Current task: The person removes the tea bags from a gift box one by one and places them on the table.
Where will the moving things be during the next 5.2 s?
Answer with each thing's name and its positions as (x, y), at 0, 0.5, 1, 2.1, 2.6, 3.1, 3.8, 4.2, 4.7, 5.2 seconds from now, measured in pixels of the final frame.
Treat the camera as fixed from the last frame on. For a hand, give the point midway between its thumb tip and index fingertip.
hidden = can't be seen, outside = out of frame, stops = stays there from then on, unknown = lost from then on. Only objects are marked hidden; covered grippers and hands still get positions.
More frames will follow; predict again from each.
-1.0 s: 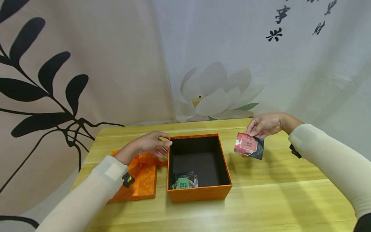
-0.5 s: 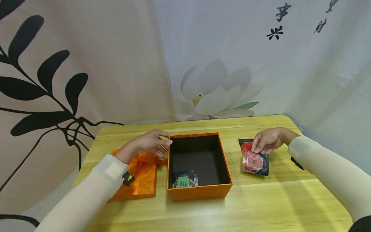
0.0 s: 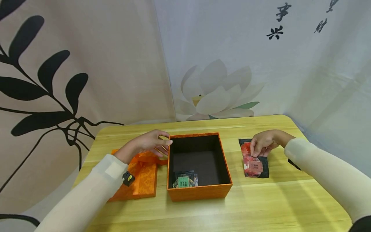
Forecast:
pink and black tea bag: (256, 168) (258, 171) (253, 175) stops
right hand: (249, 156) (249, 156) (249, 154) (235, 145) (225, 140) (206, 143) (186, 154) (183, 161) (182, 165) (184, 169)

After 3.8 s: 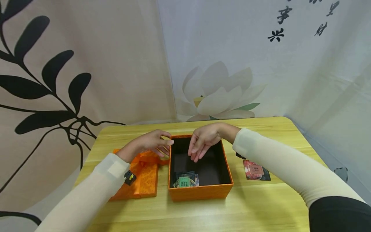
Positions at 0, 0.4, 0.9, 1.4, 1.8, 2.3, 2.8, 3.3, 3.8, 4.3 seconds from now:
green and black tea bag: (184, 181) (184, 181) (184, 181) (185, 181) (184, 181) (185, 179) (194, 164) (209, 154) (234, 152) (252, 156)
right hand: (187, 154) (185, 161) (183, 165) (185, 169) (185, 172) (186, 167) (195, 150) (211, 141) (234, 140) (253, 145)

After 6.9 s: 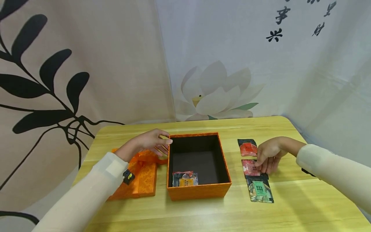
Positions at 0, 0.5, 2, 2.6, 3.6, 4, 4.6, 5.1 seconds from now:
right hand: (253, 168) (247, 151) (203, 138) (185, 155) (185, 166) (187, 174) (187, 174) (189, 169)

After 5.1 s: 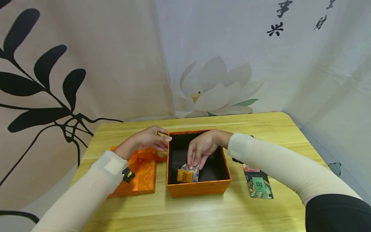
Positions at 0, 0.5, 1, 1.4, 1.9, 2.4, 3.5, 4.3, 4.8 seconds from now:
orange-label tea bag: (185, 175) (191, 165) (209, 151) (233, 151) (255, 172) (266, 201) (268, 215) stops
right hand: (189, 167) (195, 156) (214, 143) (237, 143) (258, 164) (266, 189) (269, 201) (259, 178) (245, 154)

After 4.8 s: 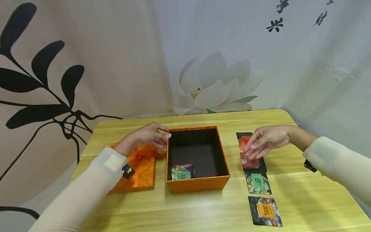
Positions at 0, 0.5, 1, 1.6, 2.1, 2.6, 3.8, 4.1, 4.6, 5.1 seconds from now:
green and black tea bag: (183, 174) (183, 174) (183, 174) (183, 174) (183, 174) (183, 174) (182, 174) (182, 171) (185, 164) (196, 144)
right hand: (245, 150) (222, 138) (199, 142) (184, 153) (185, 160) (185, 162) (187, 167) (186, 162) (190, 155) (202, 137)

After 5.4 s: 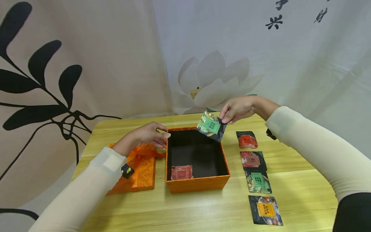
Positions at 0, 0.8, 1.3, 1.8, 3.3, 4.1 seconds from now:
green and black tea bag: (212, 126) (257, 126) (271, 136) (270, 138) stops
right hand: (218, 123) (261, 123) (269, 129) (267, 131) (247, 121) (219, 108)

